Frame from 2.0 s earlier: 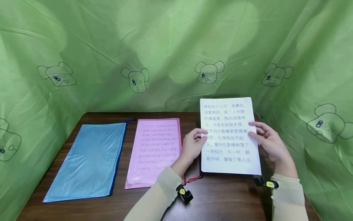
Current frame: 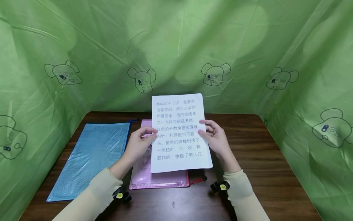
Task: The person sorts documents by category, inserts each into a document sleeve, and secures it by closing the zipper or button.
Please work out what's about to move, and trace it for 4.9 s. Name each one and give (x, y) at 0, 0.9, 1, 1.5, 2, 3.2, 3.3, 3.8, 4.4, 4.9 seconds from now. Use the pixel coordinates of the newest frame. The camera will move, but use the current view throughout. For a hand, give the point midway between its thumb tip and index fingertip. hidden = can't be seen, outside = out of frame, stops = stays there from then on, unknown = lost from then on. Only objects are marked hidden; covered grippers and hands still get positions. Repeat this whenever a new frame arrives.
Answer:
white paper with Chinese text: (179, 131) (179, 135) (179, 135) (179, 135) (179, 136) (180, 138) (180, 137) (180, 138) (180, 140) (180, 145)
blue zipper document sleeve: (93, 159) (93, 159) (93, 159) (93, 159) (93, 159) (91, 161) (92, 159) (107, 152) (122, 149) (125, 151)
left hand: (155, 134) (123, 146) (120, 148) (116, 154) (116, 155) (116, 152) (115, 149) (124, 135) (139, 136) (143, 139)
right hand: (199, 127) (197, 129) (197, 129) (197, 129) (196, 130) (198, 131) (198, 131) (197, 131) (197, 132) (196, 134)

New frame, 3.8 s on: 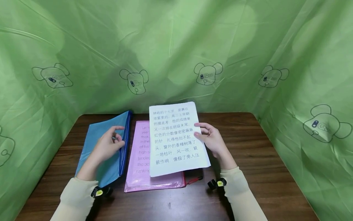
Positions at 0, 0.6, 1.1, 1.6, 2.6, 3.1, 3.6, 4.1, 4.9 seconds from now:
white paper with Chinese text: (176, 138) (177, 139) (177, 145) (176, 149) (176, 149) (171, 144) (168, 144) (167, 142) (164, 141)
blue zipper document sleeve: (104, 152) (119, 149) stops
left hand: (121, 135) (136, 137) (140, 140) stops
right hand: (194, 130) (194, 131) (193, 133) (190, 136) (186, 133) (184, 131) (182, 131) (181, 130) (178, 130)

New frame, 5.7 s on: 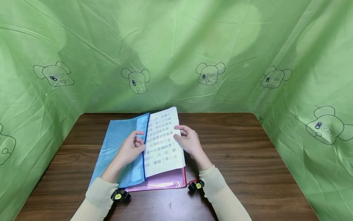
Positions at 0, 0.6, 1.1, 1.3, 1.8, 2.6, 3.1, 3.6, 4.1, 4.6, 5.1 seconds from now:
white paper with Chinese text: (158, 142) (154, 144) (150, 145) (148, 146) (145, 147) (143, 147) (139, 148) (135, 151) (134, 151) (134, 152) (130, 153)
blue zipper document sleeve: (122, 151) (123, 150) (125, 150) (127, 150) (127, 151) (126, 150) (129, 151) (133, 152) (133, 152) (133, 152) (129, 153)
left hand: (142, 141) (143, 140) (145, 140) (146, 141) (146, 141) (146, 140) (148, 141) (151, 142) stops
right hand: (173, 133) (170, 134) (165, 136) (164, 137) (163, 138) (164, 139) (160, 141) (156, 144) (155, 146) (156, 146) (158, 143)

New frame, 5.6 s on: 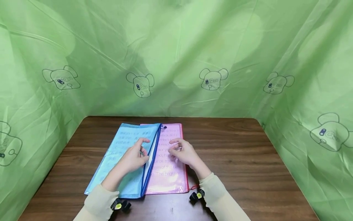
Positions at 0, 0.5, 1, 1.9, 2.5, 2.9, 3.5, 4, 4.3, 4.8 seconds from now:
white paper with Chinese text: (127, 158) (128, 160) (128, 160) (128, 160) (127, 162) (128, 162) (127, 164) (126, 165) stops
blue zipper document sleeve: (126, 158) (128, 160) (128, 160) (128, 160) (127, 163) (128, 163) (127, 164) (126, 165) stops
left hand: (147, 150) (144, 143) (147, 128) (156, 129) (158, 128) (158, 127) (157, 129) (155, 128) stops
right hand: (168, 148) (171, 140) (171, 130) (162, 127) (160, 127) (159, 129) (160, 131) stops

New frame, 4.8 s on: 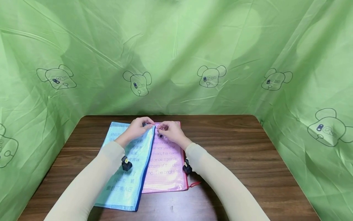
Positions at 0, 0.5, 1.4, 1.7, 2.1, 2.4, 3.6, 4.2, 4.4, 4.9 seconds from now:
white paper with Chinese text: (123, 163) (122, 163) (121, 161) (119, 161) (119, 161) (120, 161) (118, 162) (116, 161) (114, 160) (113, 159)
blue zipper document sleeve: (123, 164) (122, 163) (121, 162) (119, 161) (119, 161) (120, 161) (118, 162) (116, 161) (114, 160) (113, 159)
left hand: (151, 125) (150, 124) (143, 119) (141, 117) (135, 114) (132, 113) (119, 110) (114, 108) (112, 107) (111, 106)
right hand: (156, 130) (154, 133) (150, 144) (149, 148) (149, 152) (149, 154) (152, 164) (154, 168) (155, 172) (156, 176)

